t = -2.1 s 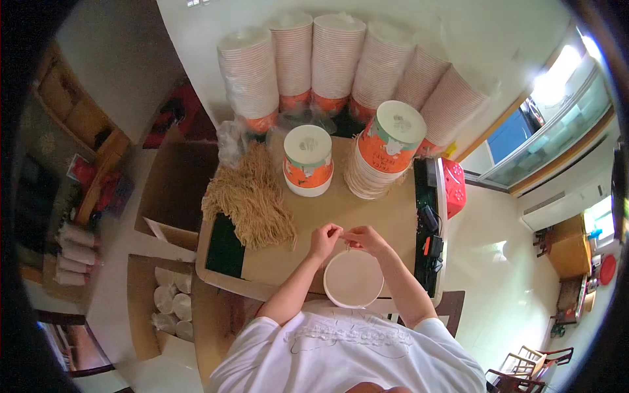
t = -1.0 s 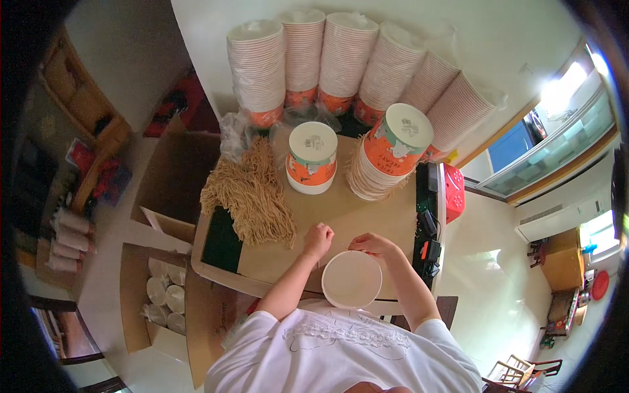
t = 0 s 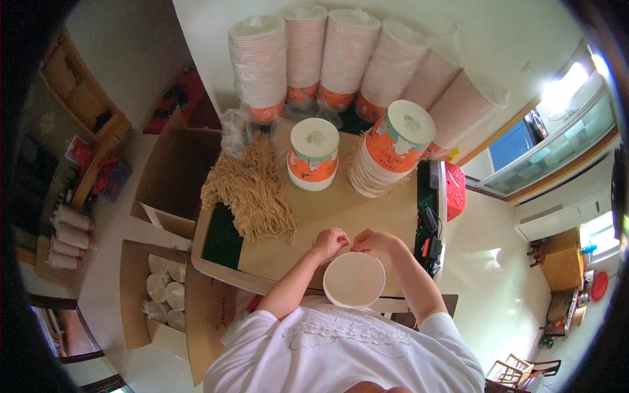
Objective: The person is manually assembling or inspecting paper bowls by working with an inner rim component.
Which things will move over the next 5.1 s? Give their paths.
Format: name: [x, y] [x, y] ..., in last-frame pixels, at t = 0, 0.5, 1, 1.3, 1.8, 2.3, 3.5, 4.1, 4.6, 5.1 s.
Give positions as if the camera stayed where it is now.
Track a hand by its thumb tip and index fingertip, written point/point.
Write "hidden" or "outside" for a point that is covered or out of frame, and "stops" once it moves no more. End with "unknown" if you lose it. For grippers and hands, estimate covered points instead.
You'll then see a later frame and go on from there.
white paper bucket: [354, 280] [350, 277] [347, 279] [344, 278] [345, 279] [346, 278] [353, 251] [357, 260] stops
piece of twine: [351, 246] [349, 239] [351, 248] [352, 243] [352, 240] [354, 245] [394, 226] [373, 250] [345, 257] [337, 255]
left hand: [348, 243]/[346, 242] [342, 239]/[340, 237] [352, 252]/[350, 249] [351, 242]/[348, 243] [350, 243]/[349, 245] [352, 250]/[353, 246] [371, 229]/[374, 224] [329, 247]/[328, 240] [339, 254]/[341, 249] [333, 256]/[335, 255]
right hand: [353, 249]/[354, 253] [354, 239]/[353, 242] [355, 238]/[355, 239] [357, 235]/[356, 236] [357, 234]/[357, 236] [358, 232]/[356, 236] [419, 224]/[419, 227] [375, 251]/[374, 252] [348, 257]/[348, 257] [341, 259]/[342, 258]

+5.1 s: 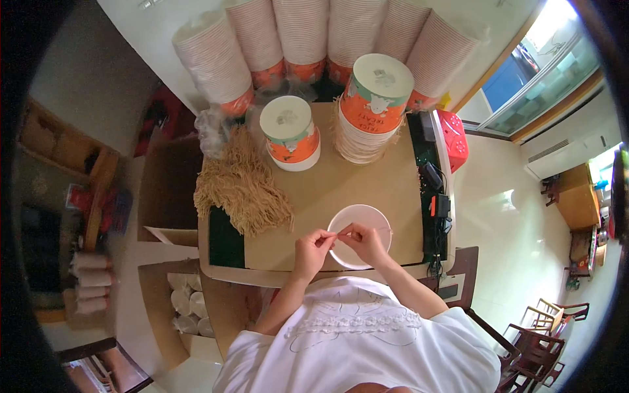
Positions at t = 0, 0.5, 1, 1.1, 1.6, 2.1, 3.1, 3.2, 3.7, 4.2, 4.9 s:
left hand: [333, 237]/[334, 235] [321, 245]/[321, 239] [323, 248]/[322, 243] [324, 248]/[322, 242] [323, 248]/[322, 243] [326, 248]/[325, 238] [327, 242]/[330, 244] [326, 242]/[329, 244] [323, 241]/[324, 241] [324, 247]/[323, 243] [326, 247]/[324, 243]

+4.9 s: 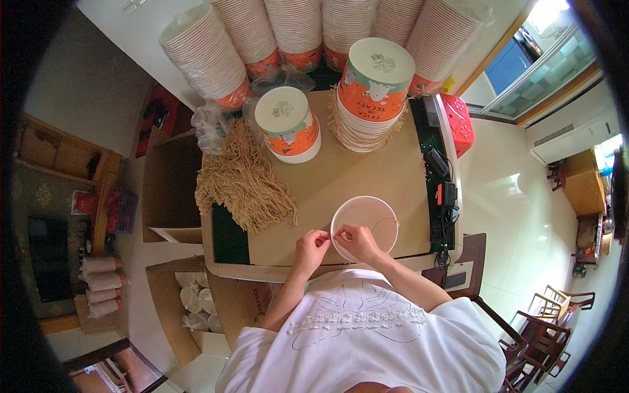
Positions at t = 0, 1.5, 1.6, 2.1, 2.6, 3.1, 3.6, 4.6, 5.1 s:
white paper bucket: [365, 228] [365, 228] [365, 228] [365, 228] [365, 228] [365, 228] [381, 228] [358, 252] [354, 249]
piece of twine: [334, 236] [336, 236] [333, 238] [322, 237] [334, 238] [341, 236] [355, 234] [352, 217] [355, 208]
left hand: [330, 240]/[328, 236] [324, 242]/[323, 233] [330, 243]/[328, 235] [307, 243]/[308, 241] [329, 241]/[326, 243] [340, 236]/[341, 238] [341, 231]/[338, 230] [347, 220]/[346, 218] [350, 207]/[346, 201]
right hand: [336, 239]/[341, 235] [340, 238]/[342, 236] [339, 238]/[341, 236] [340, 238]/[343, 237] [343, 241]/[345, 236] [330, 264]/[326, 258] [362, 210]/[358, 198] [360, 216]/[357, 219] [359, 204]/[358, 201]

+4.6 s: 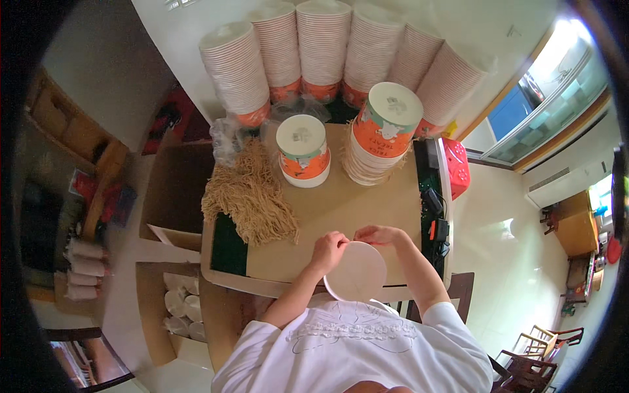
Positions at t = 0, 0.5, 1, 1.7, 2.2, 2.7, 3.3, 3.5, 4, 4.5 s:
piece of twine: [351, 243] [354, 234] [354, 239] [352, 246] [351, 248] [352, 249] [350, 256] [350, 257] [356, 267] [355, 253]
left hand: [347, 244]/[346, 242] [350, 233]/[347, 227] [352, 230]/[351, 229] [354, 231]/[351, 230] [351, 232]/[349, 230] [351, 232]/[349, 231] [347, 244]/[344, 242] [349, 248]/[348, 242] [361, 280]/[359, 277] [351, 256]/[353, 248]
right hand: [358, 243]/[354, 246] [359, 231]/[358, 228] [363, 226]/[363, 228] [357, 223]/[359, 228] [358, 229]/[359, 231] [357, 231]/[359, 231] [357, 236]/[358, 235] stops

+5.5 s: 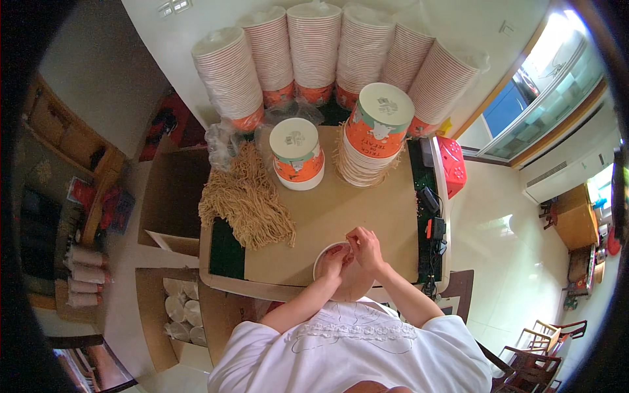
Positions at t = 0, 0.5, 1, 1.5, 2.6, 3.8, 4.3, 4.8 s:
piece of twine: [351, 255] [349, 251] [341, 242] [342, 241] [347, 238] [343, 244] [350, 238] [347, 233]
left hand: [347, 249]/[348, 246] [346, 248]/[349, 248] [335, 232]/[337, 221] [333, 241]/[334, 237] [349, 241]/[343, 243] [336, 245]/[336, 244] [343, 240]/[344, 238] [350, 237]/[350, 240]

